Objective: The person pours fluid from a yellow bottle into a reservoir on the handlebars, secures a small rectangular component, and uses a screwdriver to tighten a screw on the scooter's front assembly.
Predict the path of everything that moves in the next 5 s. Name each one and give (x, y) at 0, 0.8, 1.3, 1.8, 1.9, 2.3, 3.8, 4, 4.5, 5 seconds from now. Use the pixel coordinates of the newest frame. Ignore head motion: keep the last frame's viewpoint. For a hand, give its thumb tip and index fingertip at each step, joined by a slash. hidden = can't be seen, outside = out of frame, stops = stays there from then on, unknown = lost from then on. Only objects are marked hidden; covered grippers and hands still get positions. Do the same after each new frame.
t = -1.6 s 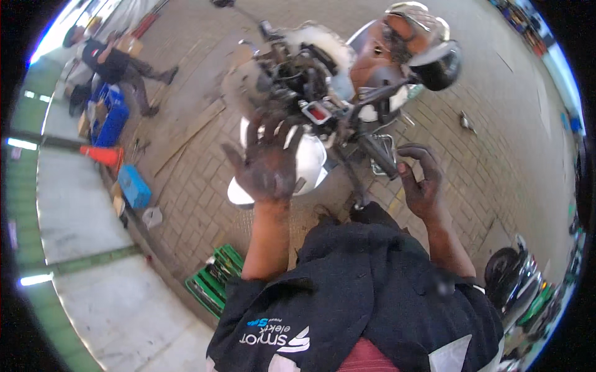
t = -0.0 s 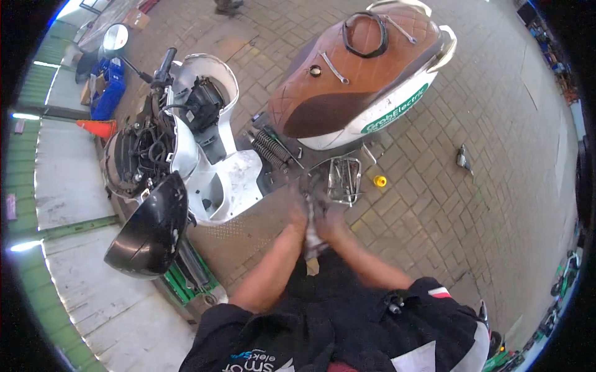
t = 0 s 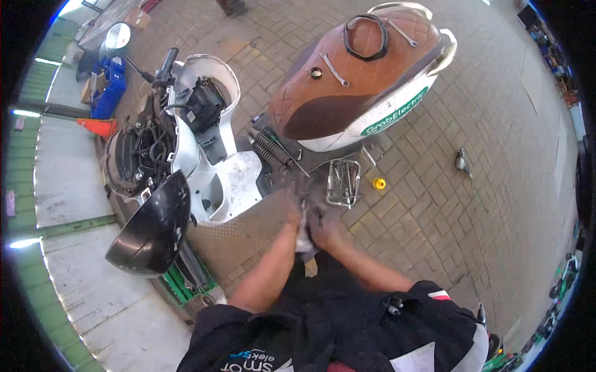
dirty grey rag: (305, 229) (358, 58) (359, 62) (360, 65) stops
black rectangular reservoir lid: hidden hidden hidden (297, 157) (299, 157) (298, 230) (159, 270) (153, 265) (152, 258) (153, 257)
small white rectangular plate: hidden hidden hidden hidden (295, 154) (293, 231) (157, 260) (152, 256) (151, 248) (152, 247)
black rubber reservoir seal: hidden hidden hidden hidden (298, 155) (297, 228) (140, 199) (145, 201) (149, 194) (151, 199)
left hand: (300, 187)/(304, 181) (260, 264)/(266, 264) (266, 277)/(267, 279) (265, 288)/(265, 289) (267, 281)/(267, 282) (284, 240)/(288, 237) (147, 258)/(156, 251) (143, 254)/(151, 247) (141, 245)/(150, 239) (142, 245)/(152, 238)
right hand: (312, 208)/(313, 207) (352, 72)/(355, 63) (296, 167)/(303, 168) (295, 155)/(303, 153) (294, 157)/(302, 155) (300, 232)/(301, 221) (150, 200)/(144, 189) (152, 201)/(151, 191) (160, 203)/(159, 189) (158, 205)/(159, 187)

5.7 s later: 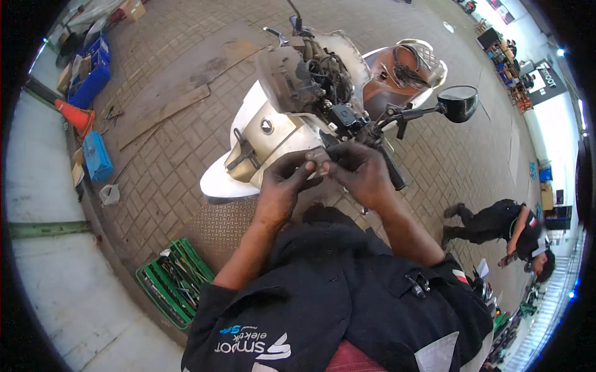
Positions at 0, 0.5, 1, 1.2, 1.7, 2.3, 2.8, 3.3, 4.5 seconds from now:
black rectangular reservoir lid: (308, 180) (297, 157) (341, 113) (347, 120) hidden hidden hidden hidden hidden
small white rectangular plate: (318, 162) (343, 112) hidden hidden hidden hidden hidden hidden hidden
left hand: (310, 162)/(309, 152) (312, 154)/(310, 148) (338, 112)/(341, 101) (339, 114)/(338, 106) (330, 115)/(334, 106) (280, 277)/(261, 276) (304, 290)/(291, 291) (303, 295)/(291, 295) (335, 192)/(331, 192)
right hand: (326, 166)/(326, 157) (349, 121)/(346, 109) (354, 127)/(355, 106) (392, 174)/(390, 147) (420, 174)/(420, 165) (323, 177)/(321, 177) (305, 171)/(305, 167) (306, 167)/(308, 163) (340, 159)/(342, 153)

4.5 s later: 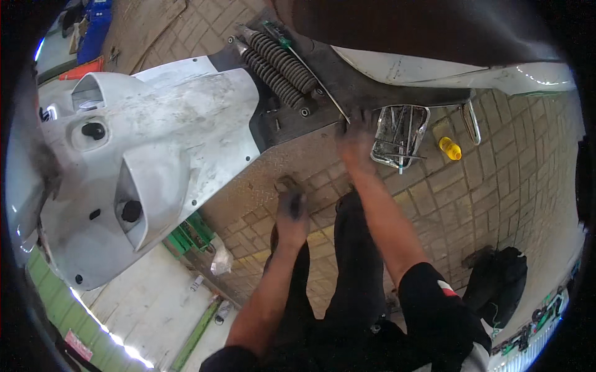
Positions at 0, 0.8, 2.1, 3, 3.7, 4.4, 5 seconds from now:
long screwdriver with green and black handle: (304, 65) (304, 65) (304, 65) (304, 65) (304, 65) (335, 86) outside
small metal screw: hidden hidden hidden (301, 140) (297, 181) (294, 261) (284, 367)
left hand: (303, 198)/(300, 191) (296, 68)/(295, 61) (313, 100)/(310, 87) (295, 130)/(297, 125) (292, 174)/(299, 174) (290, 254)/(298, 250) outside/(287, 359)
right hand: (343, 118)/(353, 104) (319, 81)/(316, 77) (324, 86)/(324, 82) (313, 96)/(308, 89) (305, 142)/(308, 134) (336, 108)/(344, 93) outside

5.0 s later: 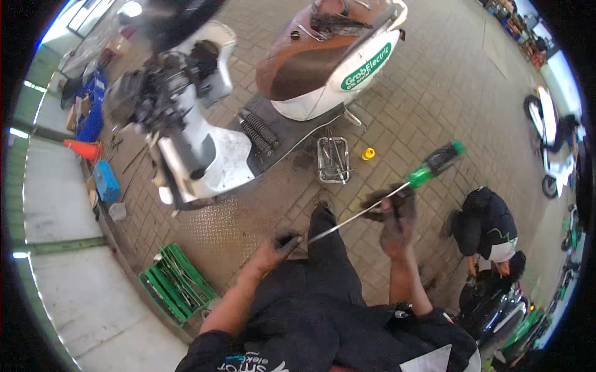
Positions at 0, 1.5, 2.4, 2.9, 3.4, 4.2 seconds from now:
long screwdriver with green and black handle: (400, 188) (26, 160) (74, 44) (89, 40) (98, 39) (111, 36)
small metal screw: (299, 239) (144, 197) (154, 100) (156, 102) hidden hidden
left hand: (302, 240)/(299, 236) (142, 208)/(145, 198) (149, 102)/(155, 96) (152, 104)/(156, 100) (131, 82)/(134, 77) (131, 73)/(137, 72)
right hand: (386, 198)/(389, 186) (50, 173)/(52, 133) (80, 37)/(89, 23) (94, 33)/(105, 18) (76, 49)/(89, 33) (104, 41)/(119, 27)

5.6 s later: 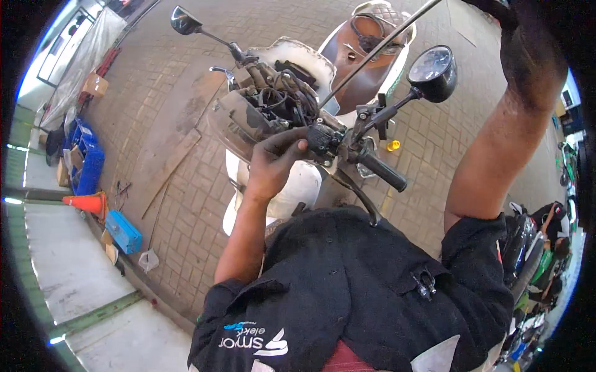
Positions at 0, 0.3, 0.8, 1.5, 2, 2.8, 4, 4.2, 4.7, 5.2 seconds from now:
long screwdriver with green and black handle: hidden (436, 44) (430, 43) (358, 40) (329, 39) (332, 22) (331, 25) (335, 34) (346, 34) (345, 43)
small metal screw: (308, 144) (311, 143) (313, 150) (323, 146) (319, 149) hidden hidden hidden hidden hidden
left hand: (303, 140)/(304, 133) (309, 146)/(310, 138) (310, 154)/(309, 141) (321, 147)/(317, 137) (320, 152)/(313, 143) (325, 115)/(323, 104) (328, 114)/(326, 107) (330, 113)/(327, 104) (336, 109)/(333, 105) (333, 115)/(332, 109)

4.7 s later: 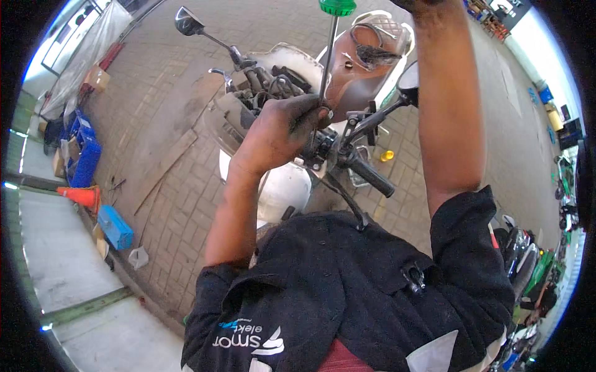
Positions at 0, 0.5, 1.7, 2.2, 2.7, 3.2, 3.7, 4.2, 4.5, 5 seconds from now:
long screwdriver with green and black handle: (332, 42) (327, 50) (331, 54) (297, 41) (294, 49) (310, 29) (302, 33) (297, 37) (293, 29) (263, 34)
left hand: (323, 114)/(321, 111) (320, 120)/(319, 115) (321, 121)/(323, 117) (302, 130)/(312, 123) (303, 123)/(312, 125) (303, 142)/(310, 133) (301, 127)/(298, 123) (300, 129)/(299, 123) (300, 127)/(298, 122) (288, 119)/(285, 125)

